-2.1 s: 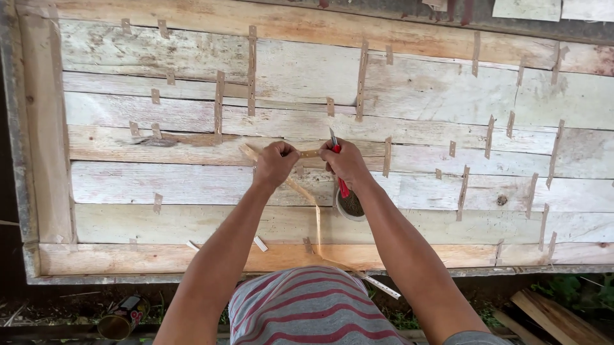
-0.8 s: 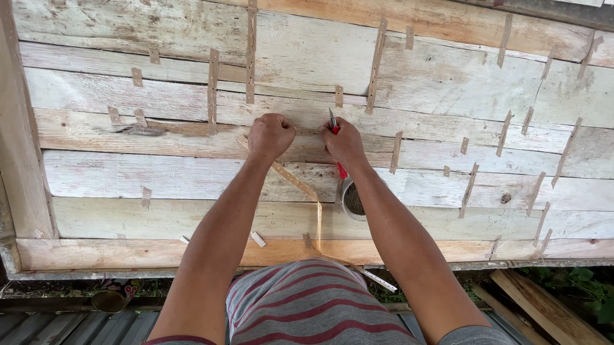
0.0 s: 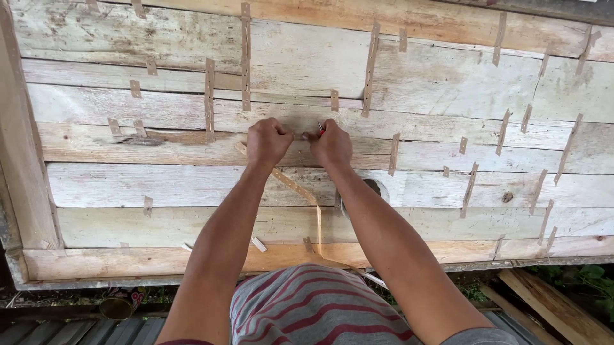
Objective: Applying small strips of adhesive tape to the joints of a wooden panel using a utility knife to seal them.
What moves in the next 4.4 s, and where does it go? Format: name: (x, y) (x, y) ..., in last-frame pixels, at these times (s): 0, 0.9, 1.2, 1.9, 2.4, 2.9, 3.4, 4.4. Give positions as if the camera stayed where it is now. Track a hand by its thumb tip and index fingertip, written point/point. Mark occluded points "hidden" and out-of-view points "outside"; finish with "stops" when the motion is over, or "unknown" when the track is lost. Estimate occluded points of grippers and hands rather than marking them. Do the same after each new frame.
red utility knife: (321, 129) (326, 129) (329, 127) (317, 129) (338, 153) (330, 126) (330, 124) (314, 227)
long perforated brown tape strip: (317, 204) (317, 203) (317, 203) (315, 204) (316, 204) (317, 204) (318, 202) (298, 204)
left hand: (289, 135)/(287, 135) (292, 165)/(294, 135) (290, 167)/(290, 135) (285, 166)/(286, 136) (283, 165)/(285, 135) (287, 172)/(287, 134) (291, 170)/(292, 133) (257, 184)/(259, 182)
right hand: (307, 136)/(318, 136) (318, 134)/(322, 132) (311, 136)/(324, 134) (287, 141)/(319, 133) (309, 130)/(323, 136) (312, 136)/(323, 134) (313, 134)/(323, 134) (310, 230)/(318, 221)

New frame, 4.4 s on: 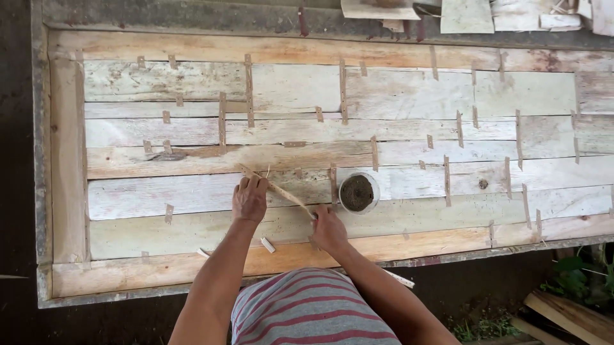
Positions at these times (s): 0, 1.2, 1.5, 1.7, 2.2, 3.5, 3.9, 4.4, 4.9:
red utility knife: (316, 218) (336, 229) (347, 220) (355, 223) (353, 233) (290, 248) (284, 246) (274, 269) (275, 270)
long perforated brown tape strip: (299, 204) (303, 224) (334, 226) (338, 227) (328, 228) (297, 208) stops
small white veneer piece: (268, 245) (268, 245) (268, 245) (268, 245) (268, 245) (236, 254) (247, 250) (269, 273) (269, 274)
thin curved wood sliver: (268, 172) (213, 209) stops
left hand: (262, 190)/(264, 187) (266, 199)/(265, 192) (339, 230)/(342, 221) (333, 223)/(334, 221) (314, 223)/(316, 213) (243, 256)/(246, 255) (252, 251)/(254, 248) (261, 285)/(261, 285) (265, 279)/(267, 281)
right hand: (312, 221)/(318, 214) (325, 228)/(326, 221) (339, 223)/(338, 220) (346, 225)/(345, 225) (345, 241)/(345, 228) (267, 249)/(275, 247) (281, 250)/(285, 246) (273, 282)/(274, 277) (275, 281)/(276, 274)

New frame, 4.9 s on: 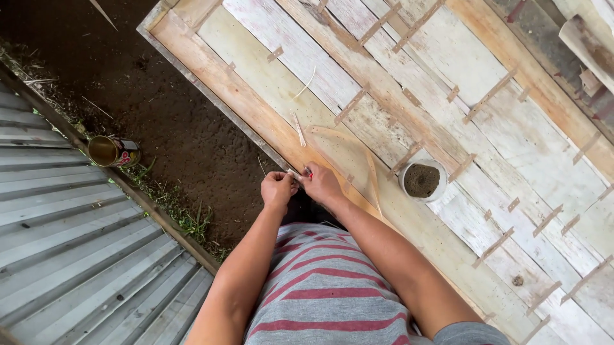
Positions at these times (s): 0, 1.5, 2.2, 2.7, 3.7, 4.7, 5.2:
red utility knife: (306, 172) (293, 173) (293, 173) (294, 175) (294, 175) (300, 177) (303, 179)
right hand: (299, 180)/(303, 176) (295, 180)/(301, 182) (300, 182)/(302, 181) (302, 183)/(304, 184) (304, 183)/(305, 184) (309, 189)/(311, 190) (313, 193)/(315, 194)

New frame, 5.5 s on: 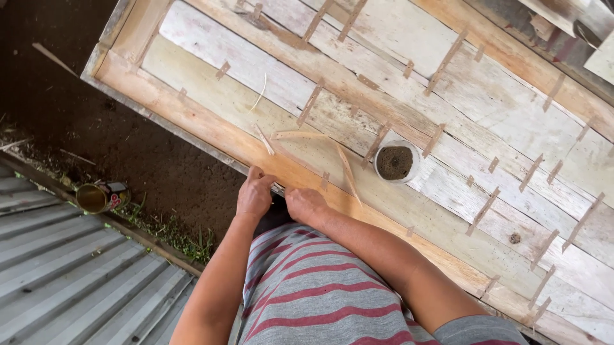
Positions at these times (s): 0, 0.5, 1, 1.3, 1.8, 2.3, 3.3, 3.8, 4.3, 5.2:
red utility knife: (280, 191) (286, 194) (277, 186) (278, 184) (354, 166) (447, 174) (462, 142) (456, 141) (464, 146) (461, 138)
small white veneer piece: (268, 182) (274, 181) (248, 169) (251, 168) (339, 144) (422, 140) (445, 134) (444, 135) (447, 135) hidden
left hand: (270, 184)/(275, 182) (271, 179)/(270, 179) (249, 175)/(248, 173) (251, 175)/(251, 173) (327, 149)/(330, 145) (425, 141)/(431, 136) (421, 143)/(437, 130) (426, 149)/(438, 133) (427, 151)/(439, 133) (429, 151)/(444, 134)
right hand: (291, 198)/(293, 199) (300, 201)/(303, 200) (275, 191)/(281, 184) (277, 188)/(278, 182) (349, 141)/(350, 140) (445, 155)/(443, 156) (458, 136)/(457, 141) (451, 137)/(454, 143) (456, 140)/(459, 145) (455, 138)/(459, 142)

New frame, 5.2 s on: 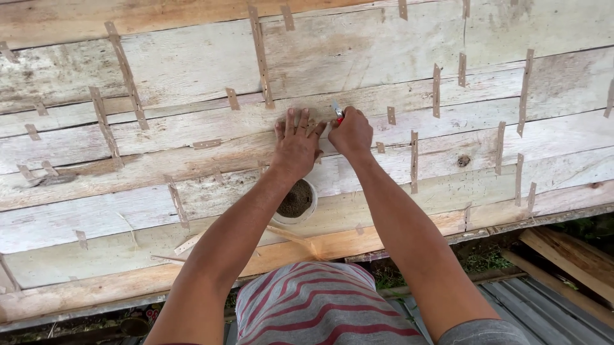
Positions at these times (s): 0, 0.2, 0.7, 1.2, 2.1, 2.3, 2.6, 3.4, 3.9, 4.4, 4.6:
red utility knife: (340, 118) (348, 121) (349, 155) (349, 165) (343, 169) stops
left hand: (320, 153)/(322, 123) (324, 152)/(323, 125) (324, 151)/(324, 124) (323, 154)/(324, 124) (320, 151)/(325, 125) (318, 150)/(326, 125) (322, 133)/(320, 129) (320, 123)/(323, 121) (324, 125)/(319, 125) stops
right hand: (333, 125)/(342, 123) (336, 125)/(346, 124) (338, 135)/(344, 146) (334, 132)/(339, 144) (329, 138)/(334, 147) (324, 135)/(330, 146) (331, 140)/(334, 152) (336, 138)/(333, 149) (328, 146)/(330, 152) stops

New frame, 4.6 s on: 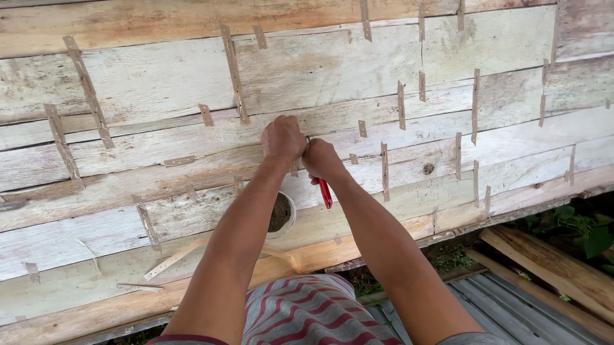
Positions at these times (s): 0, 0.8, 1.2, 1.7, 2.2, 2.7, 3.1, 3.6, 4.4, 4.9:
red utility knife: (321, 182) (321, 183) (324, 179) (326, 179) (330, 182) (328, 164) (323, 167) (323, 164) (321, 166) (331, 153)
small white veneer piece: hidden hidden hidden (305, 138) (308, 143) (310, 139) hidden hidden (294, 141) (282, 136)
left hand: (302, 135)/(294, 133) (301, 134)/(296, 131) (298, 134)/(295, 134) (300, 138)/(297, 138) (306, 140)/(304, 143) (311, 142)/(311, 140) (308, 141)/(307, 142) (308, 140)/(307, 142) (289, 152)/(282, 140) (283, 141)/(288, 131)
right hand: (305, 152)/(306, 161) (307, 150)/(307, 159) (306, 150)/(307, 162) (312, 149)/(309, 161) (312, 150)/(312, 165) (322, 133)/(323, 140) (319, 137)/(317, 145) (316, 134)/(315, 142) (305, 143)/(303, 139) (320, 136)/(320, 134)

